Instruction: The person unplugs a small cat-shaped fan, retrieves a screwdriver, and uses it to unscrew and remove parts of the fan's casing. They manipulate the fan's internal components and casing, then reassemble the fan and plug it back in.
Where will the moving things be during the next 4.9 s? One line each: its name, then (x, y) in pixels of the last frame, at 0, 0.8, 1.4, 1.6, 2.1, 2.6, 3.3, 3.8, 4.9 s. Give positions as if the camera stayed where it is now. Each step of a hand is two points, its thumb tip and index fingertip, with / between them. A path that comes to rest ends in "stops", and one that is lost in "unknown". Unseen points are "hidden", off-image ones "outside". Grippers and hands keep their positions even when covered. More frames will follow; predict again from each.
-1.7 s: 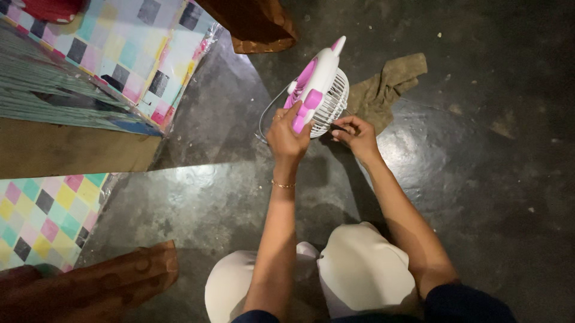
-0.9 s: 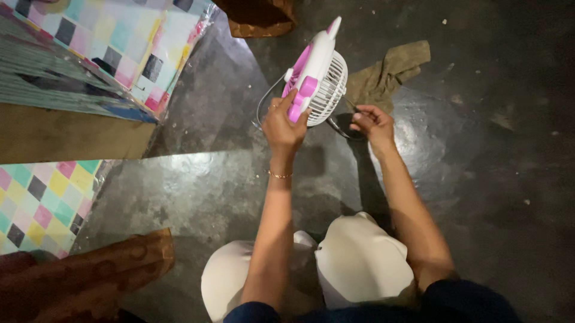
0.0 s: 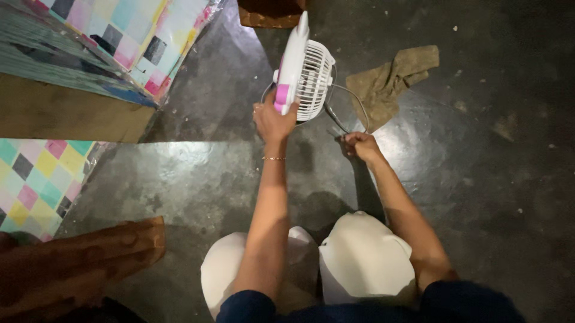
white and pink cat-shaped fan: (304, 74) (296, 96) (308, 97) (317, 102) (315, 92) (278, 57) (275, 77) (324, 101) (339, 128)
small black-handled screwdriver: (345, 138) (356, 146) (347, 159) (347, 159) (347, 159) (347, 159) (347, 159) hidden hidden
pink plastic bow: (281, 97) hidden hidden hidden hidden (235, 58) (222, 87) (259, 135) (265, 156)
left hand: (298, 102)/(275, 90) (264, 114)/(274, 119) (264, 135)/(275, 126) (270, 138)/(281, 131) (275, 126)/(280, 119) (266, 64)/(255, 66) (249, 102)/(248, 97) (279, 155)/(274, 134) (280, 169)/(276, 133)
right hand: (348, 138)/(344, 138) (361, 149)/(360, 148) (377, 106)/(357, 107) (371, 92)/(352, 91) (367, 95)/(351, 94) (378, 117)/(371, 109) (343, 97)/(325, 101) (357, 84)/(327, 81) (361, 92)/(345, 87)

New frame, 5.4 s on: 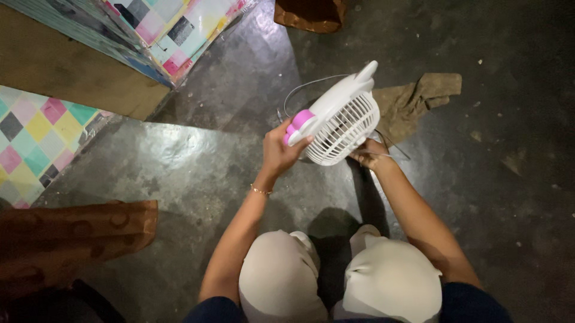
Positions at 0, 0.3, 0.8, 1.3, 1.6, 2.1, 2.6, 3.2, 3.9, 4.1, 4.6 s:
white and pink cat-shaped fan: (340, 118) (331, 109) (322, 108) (321, 123) (320, 131) (323, 141) (316, 143) (319, 134) (312, 125) (314, 117) (328, 101)
small black-handled screwdriver: hidden hidden hidden hidden (371, 107) (370, 113) (387, 117) (375, 129) (348, 129) hidden hidden
pink plastic bow: (297, 125) (297, 121) (287, 119) (287, 134) (279, 136) (271, 138) (263, 141) (273, 179) stops
left hand: (313, 138)/(301, 121) (313, 128)/(298, 106) (303, 128)/(289, 108) (300, 148)/(293, 119) (290, 151)/(289, 126) (329, 140)/(324, 102) (329, 122)/(320, 106) (288, 105)/(291, 112) (289, 103)/(275, 105) (291, 104)/(270, 109) (295, 108)/(287, 107)
right hand: (357, 134)/(350, 134) (359, 142)/(356, 140) (363, 166)/(364, 162) (367, 119)/(363, 118) (356, 112)/(358, 93) (354, 117)/(356, 105) (383, 117)/(375, 117) (379, 126)/(372, 126) (338, 131)/(358, 134) (318, 169)/(329, 146) (352, 113)/(358, 91)

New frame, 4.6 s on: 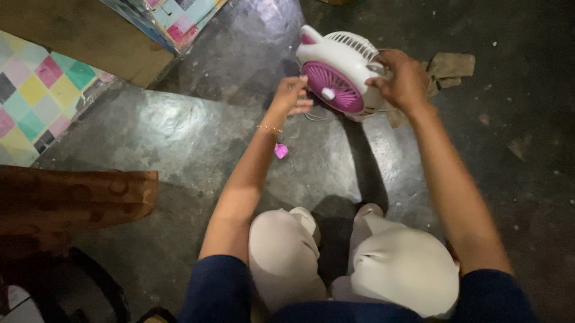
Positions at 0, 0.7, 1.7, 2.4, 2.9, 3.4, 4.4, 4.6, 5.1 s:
white and pink cat-shaped fan: (341, 74) (345, 70) (345, 70) (345, 70) (345, 70) (345, 70) (346, 71) (344, 79) (326, 102)
pink plastic bow: (280, 149) (283, 149) (367, 135) (453, 135) (460, 134) stops
left hand: (305, 80)/(296, 81) (283, 150)/(279, 132) (350, 130)/(348, 124) (408, 156)/(407, 142) (419, 157)/(421, 146) (424, 148)/(425, 147) (325, 52)/(309, 57) (331, 54)/(312, 69) (300, 101)/(299, 86)
right hand: (367, 85)/(375, 62) (350, 92)/(341, 100) (367, 137)/(364, 138) (441, 146)/(437, 145) (455, 140)/(454, 144) (454, 130)/(450, 125) (387, 81)/(391, 75) (380, 96)/(381, 85) (337, 142)/(337, 130)

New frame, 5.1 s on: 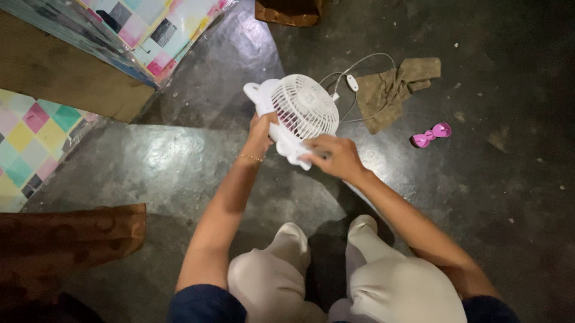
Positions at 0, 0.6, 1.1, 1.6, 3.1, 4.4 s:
white and pink cat-shaped fan: (298, 117) (298, 122) (302, 122) (308, 127) (323, 138) (330, 131)
small black-handled screwdriver: hidden (372, 115) (368, 122) (372, 127) (332, 116) (338, 99)
left hand: (275, 119)/(274, 105) (255, 138)/(270, 122) (261, 135)/(277, 121) (269, 136)/(280, 118) (297, 140)/(307, 115) (312, 133)/(317, 92)
right hand: (310, 153)/(309, 142) (365, 112)/(359, 109) (362, 122)/(359, 115) (368, 129)/(360, 127) (329, 122)/(334, 113) (350, 107)/(347, 100)

